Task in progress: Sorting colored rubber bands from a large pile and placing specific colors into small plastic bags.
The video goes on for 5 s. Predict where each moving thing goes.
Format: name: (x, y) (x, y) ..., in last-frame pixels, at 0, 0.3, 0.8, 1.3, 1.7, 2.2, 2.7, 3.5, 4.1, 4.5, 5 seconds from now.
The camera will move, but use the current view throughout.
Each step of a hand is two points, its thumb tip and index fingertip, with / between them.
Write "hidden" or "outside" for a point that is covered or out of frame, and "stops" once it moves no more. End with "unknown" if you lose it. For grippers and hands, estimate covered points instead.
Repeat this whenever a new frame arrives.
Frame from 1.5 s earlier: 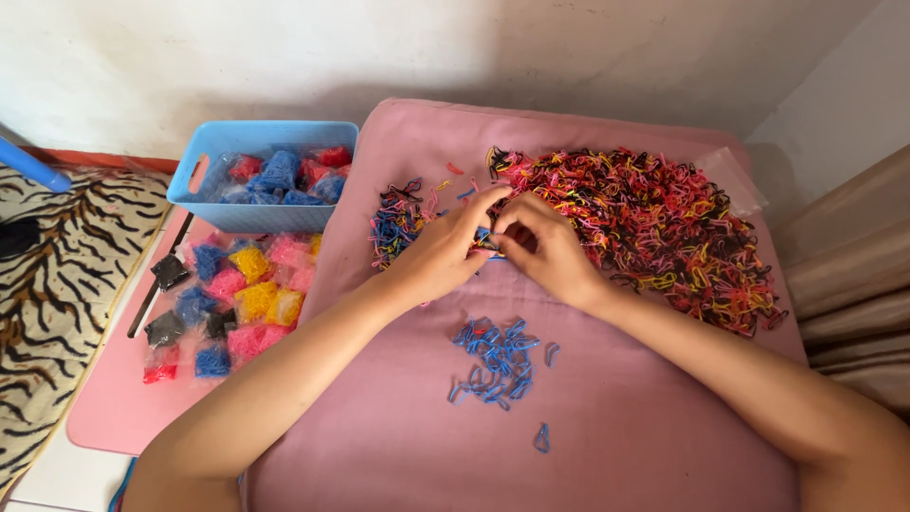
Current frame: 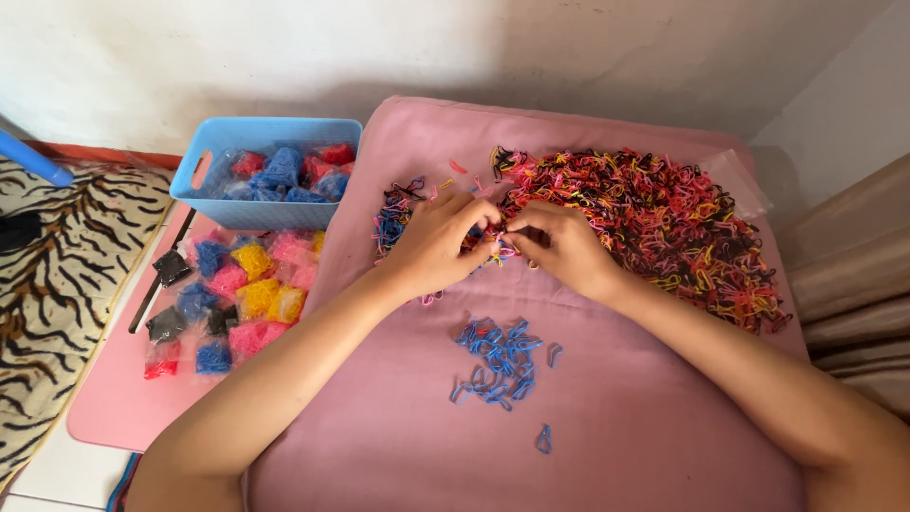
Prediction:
blue rubber band: hidden hidden hidden (482, 232) (488, 238) (504, 226) hidden hidden hidden hidden hidden
small tangle of multicolored rubber bands: (498, 242) (499, 244) (478, 230) (495, 236) (493, 247) (494, 237) (484, 238) (499, 230) (495, 235) (501, 236) (503, 234)
left hand: (491, 249)/(493, 228) (490, 239)/(491, 236) (487, 221)/(481, 211) (479, 242)/(475, 227) (483, 243)/(484, 233) (482, 237)/(481, 231) (483, 232)/(478, 220) (478, 234)/(472, 235) (490, 234)/(487, 237) (485, 224)/(483, 225) (491, 233)/(488, 233)
right hand: (509, 236)/(506, 232) (510, 232)/(513, 231) (489, 288)/(489, 305) (512, 228)/(506, 216) (497, 246)/(497, 232) (510, 227)/(509, 222) (501, 252)/(494, 252) (520, 226)/(520, 219) (502, 242)/(495, 229) (520, 224)/(515, 215) (521, 215)/(518, 207)

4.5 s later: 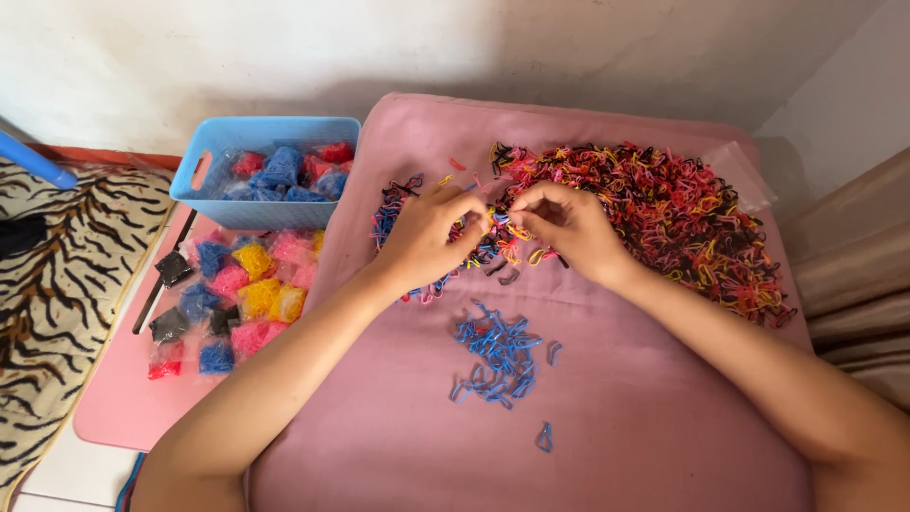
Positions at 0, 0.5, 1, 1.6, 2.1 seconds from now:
blue rubber band: (500, 218) (504, 210) (490, 225) (505, 237) hidden
small tangle of multicolored rubber bands: (499, 233) (501, 231) (492, 245) (484, 242) (482, 248)
right hand: (518, 221)/(513, 212) (518, 212)/(516, 203) (507, 226)/(505, 217) (507, 233)/(503, 219) (500, 255)/(494, 249)

